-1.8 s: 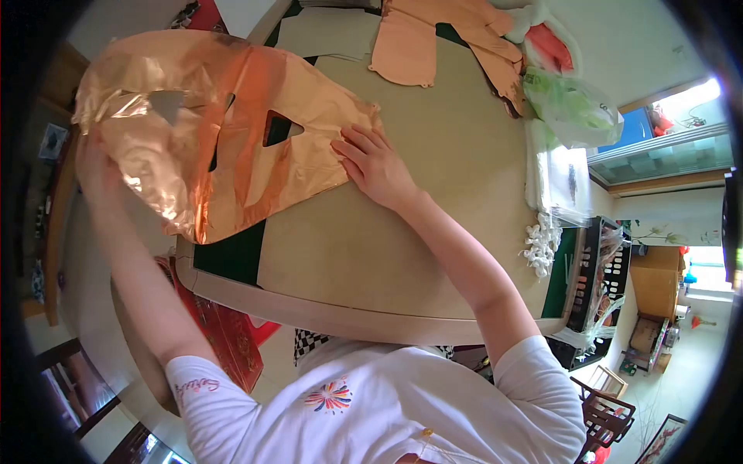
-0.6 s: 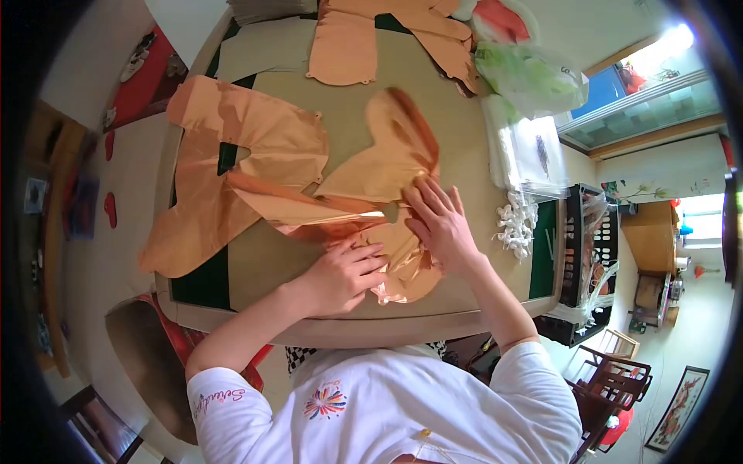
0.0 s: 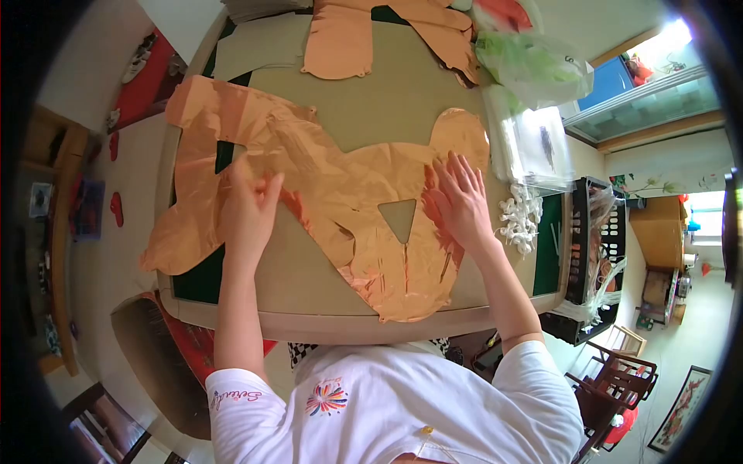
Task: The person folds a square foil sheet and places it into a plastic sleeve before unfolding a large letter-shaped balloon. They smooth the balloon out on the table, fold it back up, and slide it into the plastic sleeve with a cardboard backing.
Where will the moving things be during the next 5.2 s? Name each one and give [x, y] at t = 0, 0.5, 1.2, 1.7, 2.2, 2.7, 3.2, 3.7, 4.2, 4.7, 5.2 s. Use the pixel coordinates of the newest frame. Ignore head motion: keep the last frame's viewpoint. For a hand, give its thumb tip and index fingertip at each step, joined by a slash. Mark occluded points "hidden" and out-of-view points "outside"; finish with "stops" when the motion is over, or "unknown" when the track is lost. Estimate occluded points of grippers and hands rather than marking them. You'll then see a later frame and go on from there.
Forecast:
rose-gold foil letter A balloon: [383, 186] [396, 170] [409, 170] [409, 170] [409, 170] [409, 170] [358, 205] [347, 147] [352, 135] [346, 197] [346, 197]
tapered rose-gold foil balloon: hidden hidden [454, 59] [462, 18] [460, 15] [523, 68] [406, 168] [399, 159] [406, 163] [402, 179] [397, 194]
wide rose-gold foil letter balloon: [358, 14] [358, 14] [358, 14] [358, 14] [358, 14] [358, 14] [358, 14] [355, 5] [344, 50] stops
left hand: [276, 175]/[252, 160] [358, 178]/[356, 148] [448, 79]/[444, 56] [448, 77]/[442, 57] [448, 78]/[442, 57] [419, 46]/[413, 34] [357, 163]/[357, 145] [364, 184]/[374, 167] [373, 184]/[380, 167] [356, 235]/[353, 205] [379, 231]/[381, 201]
right hand: [436, 192]/[439, 164] [464, 123]/[465, 119] [443, 42]/[450, 45] outside outside [535, 112]/[534, 104] [453, 51]/[452, 50] [444, 21]/[453, 19] [437, 47]/[438, 33] unknown

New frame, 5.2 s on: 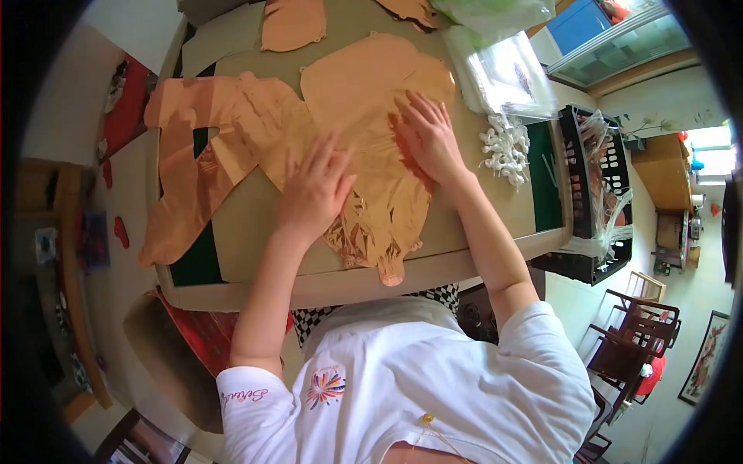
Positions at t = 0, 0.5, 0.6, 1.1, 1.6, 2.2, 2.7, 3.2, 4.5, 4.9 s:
wide rose-gold foil letter balloon: [293, 21] [293, 21] [293, 21] [293, 21] [293, 21] [289, 16] [296, 18] [295, 17] outside outside
left hand: [351, 176]/[348, 146] [375, 178]/[376, 153] [374, 179]/[376, 153] [375, 182]/[376, 151] [357, 165]/[353, 132] [286, 47]/[288, 45] [284, 33]/[278, 26] [295, 36]/[290, 36] [301, 34]/[295, 17] [286, 49]/[280, 21]
right hand: [401, 127]/[400, 100] [409, 123]/[411, 98] [409, 122]/[410, 98] [413, 125]/[416, 101] [414, 119]/[416, 90] [305, 48]/[296, 39] [311, 16]/[313, 19] [311, 15]/[313, 17] unknown

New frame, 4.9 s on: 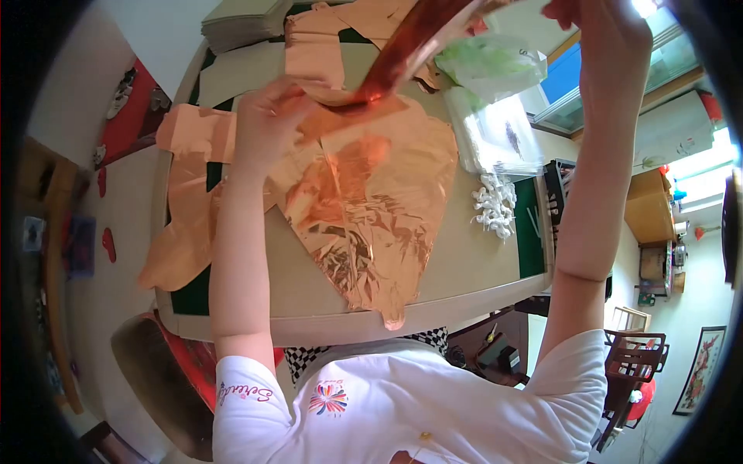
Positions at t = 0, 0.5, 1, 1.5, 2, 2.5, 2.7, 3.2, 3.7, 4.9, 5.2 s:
wide rose-gold foil letter balloon: [401, 58] [504, 157] [533, 158] [501, 168] [482, 165] [388, 205] [378, 204] [379, 213] [388, 219] [388, 206] [386, 204]
left hand: [319, 106]/[314, 76] [371, 172]/[378, 137] [446, 163]/[438, 157] [500, 138]/[486, 116] [487, 49]/[479, 35] [374, 258]/[384, 244] [362, 261]/[372, 252] [328, 246]/[329, 221] [337, 239]/[337, 216] [380, 248]/[389, 227] [382, 247]/[388, 226]
right hand: outside [654, 37]/[634, 27] [665, 75]/[645, 46] [650, 66]/[630, 33] [469, 201]/[465, 163] [413, 126]/[402, 107] [406, 151]/[393, 126] [416, 207]/[414, 183] unknown

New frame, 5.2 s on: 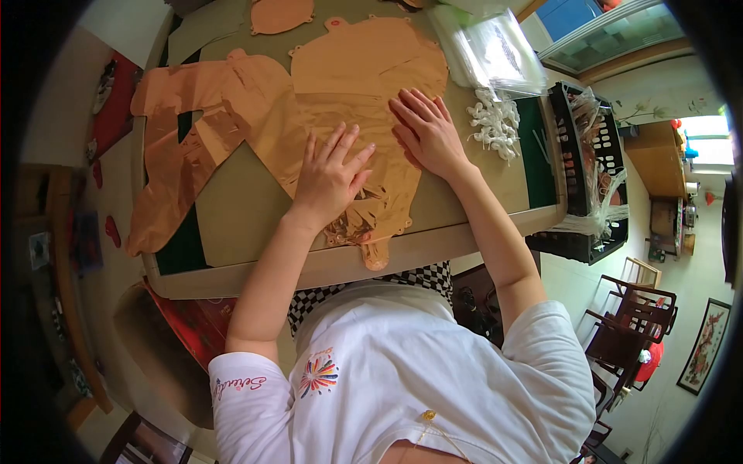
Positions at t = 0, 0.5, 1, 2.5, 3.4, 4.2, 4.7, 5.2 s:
left hand: [365, 172]/[370, 147] [369, 176]/[373, 146] [368, 177]/[372, 149] [367, 112]/[366, 88] [367, 119]/[364, 91] stops
right hand: [399, 128]/[396, 101] [398, 129]/[396, 101] [417, 104]/[427, 99] [383, 138]/[377, 109] [399, 29]/[400, 15] [403, 24]/outside [406, 14]/outside [394, 75]/[392, 55]

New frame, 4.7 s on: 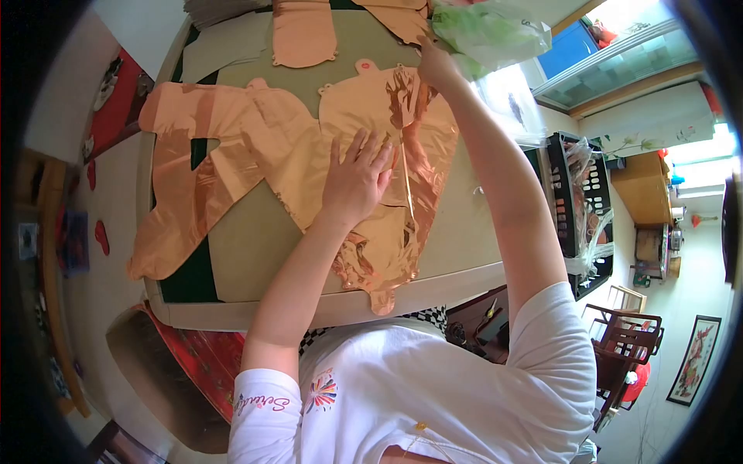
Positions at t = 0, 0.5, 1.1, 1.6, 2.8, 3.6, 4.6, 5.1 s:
rose-gold foil letter A balloon: [296, 168] [296, 168] [296, 168] [296, 168] [296, 168] [296, 168] [305, 171] [359, 215]
wide rose-gold foil letter balloon: [377, 157] [365, 165] [378, 172] [372, 172] [369, 176] [374, 172] [373, 179] [373, 183]
left hand: [387, 172]/[387, 144] [386, 173]/[388, 143] [387, 171]/[387, 143] [384, 171]/[386, 143] [383, 168]/[378, 139] [382, 114]/[388, 99] [380, 147]/[378, 118] [381, 148]/[378, 120]
right hand: [425, 62]/[420, 37] [412, 125]/[410, 105] [396, 107]/[407, 91] [410, 118]/[411, 98] [386, 146]/[387, 121] [385, 147]/[384, 123] [423, 110]/[428, 89] [448, 71]/[432, 69]

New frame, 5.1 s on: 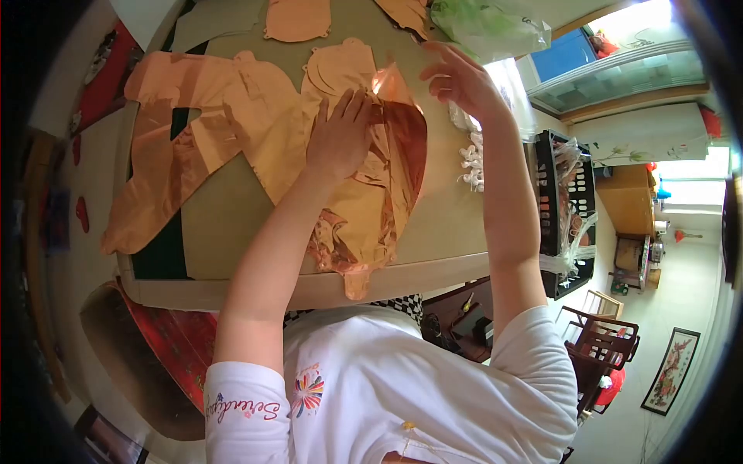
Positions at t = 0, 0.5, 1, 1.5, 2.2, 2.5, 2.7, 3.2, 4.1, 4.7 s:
rose-gold foil letter A balloon: [337, 191] [341, 189] [342, 186] [356, 148] [355, 147] [356, 147] [354, 149] [356, 157] [359, 182] [355, 186]
wide rose-gold foil letter balloon: [354, 162] [351, 167] [353, 166] [351, 214] [350, 220] [351, 220] [350, 220] [362, 228] stops
left hand: [366, 128]/[365, 99] [364, 128]/[364, 97] [367, 125]/[364, 96] [370, 127]/[367, 97] [363, 117]/[361, 98] [365, 116]/[363, 97] [366, 116]/[365, 97] [343, 108]/[341, 99] [362, 142]/[363, 116] [362, 137]/[363, 115]
right hand: [442, 54]/[425, 51] [414, 129]/[426, 103] [416, 136]/[430, 115] [406, 125]/[397, 117] [382, 141]/[378, 115] [383, 140]/[379, 112] [381, 140]/[377, 114] [379, 144]/[374, 119] [383, 122]/[377, 101] [416, 217]/[396, 206]

